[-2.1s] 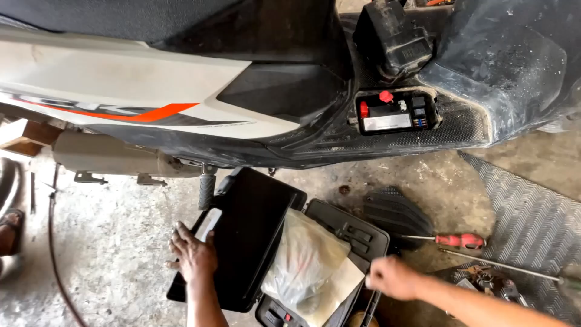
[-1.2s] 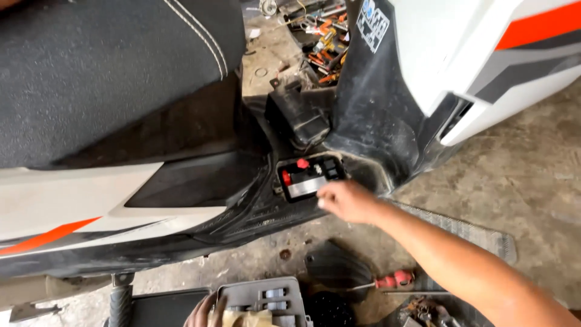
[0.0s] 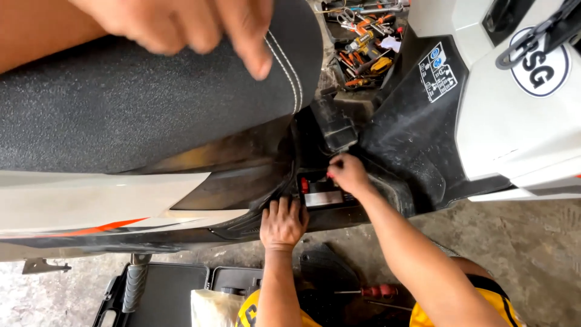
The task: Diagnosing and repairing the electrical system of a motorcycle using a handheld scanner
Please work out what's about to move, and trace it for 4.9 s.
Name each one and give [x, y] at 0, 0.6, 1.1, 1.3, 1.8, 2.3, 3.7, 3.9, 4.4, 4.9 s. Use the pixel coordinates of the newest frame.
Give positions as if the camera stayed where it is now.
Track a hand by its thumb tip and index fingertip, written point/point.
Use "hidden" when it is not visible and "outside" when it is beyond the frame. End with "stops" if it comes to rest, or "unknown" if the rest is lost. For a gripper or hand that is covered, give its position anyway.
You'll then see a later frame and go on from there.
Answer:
red-handled screwdriver: [369, 292] [369, 292] [369, 292] [369, 292] [369, 292] [369, 292] [369, 292] [369, 292] [369, 294] [380, 253]
red connector cap: [332, 172] [335, 197] [336, 193] [335, 191] [341, 187] [338, 189] [338, 193] [335, 196] [340, 198] [339, 202]
left hand: [303, 206]/[297, 201] [308, 206]/[299, 199] [308, 207]/[298, 200] [306, 205]/[297, 197] [339, 182]/[338, 194] [331, 183]/[335, 188] [331, 185]/[335, 190] [329, 188]/[332, 193] [334, 190]/[340, 193] [333, 193]/[338, 196]
right hand: [330, 167]/[329, 162] [335, 200]/[331, 190] [336, 195]/[337, 185] [333, 195]/[336, 186] [340, 189]/[346, 187] [344, 188]/[342, 183] [335, 205]/[343, 201] [355, 224]/[355, 220] [388, 309]/[381, 296] [386, 267]/[391, 232]

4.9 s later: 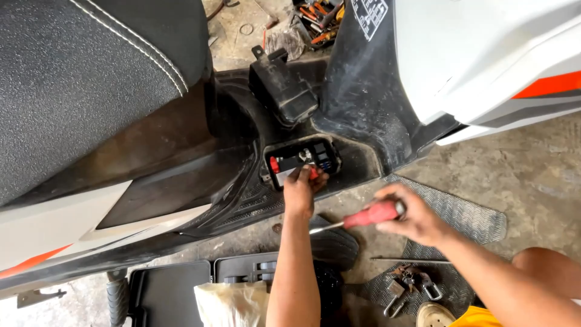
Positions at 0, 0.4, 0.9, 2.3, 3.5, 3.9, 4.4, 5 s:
red-handled screwdriver: [363, 218] [369, 160] [334, 152] [321, 168] [320, 169] [332, 153] [372, 165] [336, 229]
left hand: [308, 165]/[314, 167] [309, 162]/[311, 161] [310, 162]/[309, 161] [310, 168]/[314, 172] [303, 173]/[308, 177] [309, 169]/[313, 174] [299, 170]/[306, 169] [301, 170]/[306, 166]
right hand: [371, 231]/[371, 194] [362, 169]/[371, 142] [353, 140]/[332, 137] [331, 179]/[300, 161] [324, 179]/[305, 164] [342, 151]/[320, 143] [399, 167]/[357, 160] [330, 242]/[330, 231]

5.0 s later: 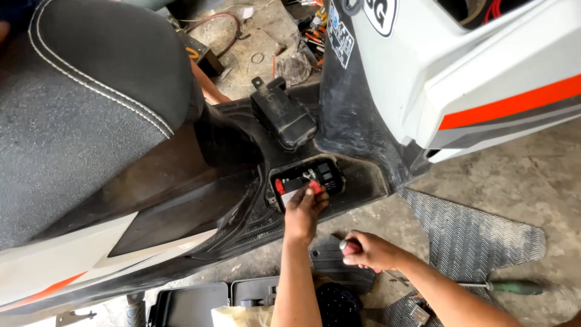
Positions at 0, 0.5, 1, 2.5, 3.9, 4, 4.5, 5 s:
red-handled screwdriver: [350, 248] [417, 239] [413, 256] [398, 263] [398, 263] [398, 263] [408, 270] [360, 215]
red connector cap: [315, 187] [319, 190] [330, 186] [337, 190] [336, 184] [336, 183] [339, 174] [335, 170]
left hand: [311, 189]/[316, 185] [319, 194]/[314, 180] [338, 200]/[334, 178] [329, 189]/[335, 183] [333, 187]/[336, 181] [333, 188]/[337, 182] [333, 179]/[338, 170] [333, 176]/[334, 167]
right hand: [345, 262]/[344, 250] [432, 251]/[427, 237] [426, 269]/[418, 256] [334, 195]/[342, 187] [334, 190]/[337, 178] [348, 196]/[349, 184] [422, 283]/[418, 274] [367, 233]/[366, 202]

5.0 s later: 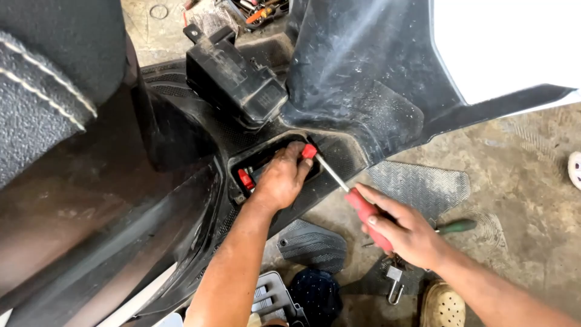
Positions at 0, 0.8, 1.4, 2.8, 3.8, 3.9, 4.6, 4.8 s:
red-handled screwdriver: [357, 202] [357, 200] [359, 195] [372, 197] [371, 198] [369, 198] [371, 206] [370, 212]
red connector cap: [309, 152] [312, 154] [310, 152] [320, 174] [319, 179] [319, 180] hidden hidden
left hand: [309, 159]/[305, 147] [311, 165]/[306, 151] [310, 163]/[305, 152] [319, 181]/[330, 164] [316, 181]/[329, 172] [316, 183]/[328, 173] [319, 188]/[326, 178] [319, 183]/[318, 179]
right hand: [370, 221]/[359, 184] [370, 218]/[359, 191] [368, 213]/[357, 185] [390, 205]/[371, 185] [390, 208]/[371, 187] [389, 211]/[369, 188] [392, 215]/[374, 192] [388, 220]/[370, 195]

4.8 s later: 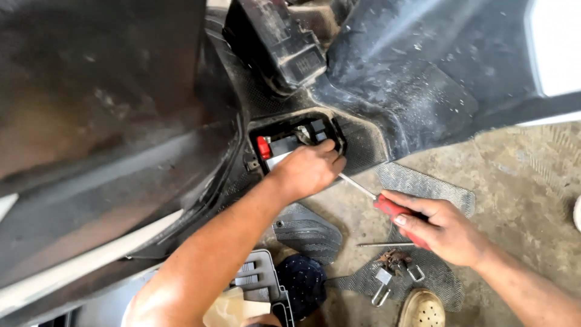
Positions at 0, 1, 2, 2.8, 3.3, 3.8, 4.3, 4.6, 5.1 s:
red-handled screwdriver: [387, 206] [383, 198] [373, 238] [375, 257] stops
red connector cap: hidden [332, 151] [331, 115] [335, 123] [335, 127] [314, 94] [300, 107] [297, 115] [300, 115]
left hand: [333, 170]/[333, 166] [320, 137]/[333, 148] [331, 156]/[327, 176] [329, 132]/[329, 120] [329, 140]/[329, 113] [313, 114]/[305, 94] [295, 108]/[300, 95] [293, 123]/[297, 104] [299, 121]/[300, 104]
right hand: [399, 220]/[384, 193] [383, 217]/[374, 188] [378, 250]/[380, 243] [328, 128]/[329, 125] [331, 133]/[336, 131] [308, 104]/[308, 94] [291, 115]/[287, 106] [295, 125]/[288, 116] [302, 125]/[295, 125]

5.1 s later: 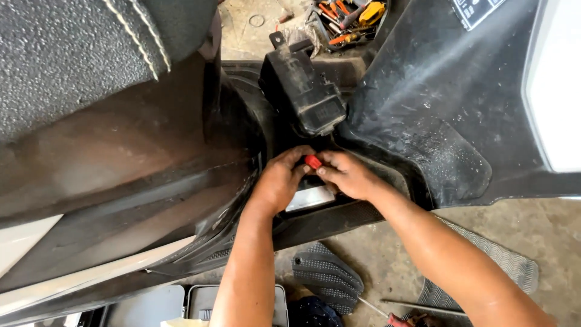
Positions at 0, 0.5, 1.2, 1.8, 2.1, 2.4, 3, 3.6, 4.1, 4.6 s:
red connector cap: [312, 162] [314, 163] [310, 170] [284, 168] [272, 227] [331, 275] [372, 195] hidden hidden hidden
red wired diagnostic connector: [317, 166] [318, 168] [313, 172] [308, 178] [309, 170] [304, 152] [304, 152] [304, 152] [304, 152] hidden
translucent plastic bag with contents: [183, 323] [183, 323] [183, 323] [183, 323] [183, 323] [183, 323] outside outside outside outside
left hand: [311, 166]/[315, 150] [312, 167]/[319, 151] [305, 177]/[305, 155] [278, 153]/[286, 174] [268, 220]/[276, 211] [325, 257]/[327, 257] outside outside outside outside
right hand: [318, 169]/[312, 168] [317, 167]/[314, 169] [314, 174]/[312, 169] [311, 184]/[311, 178] [309, 185]/[309, 163] [338, 284]/[326, 254] [332, 285]/[324, 271] outside outside [244, 306]/[241, 299]

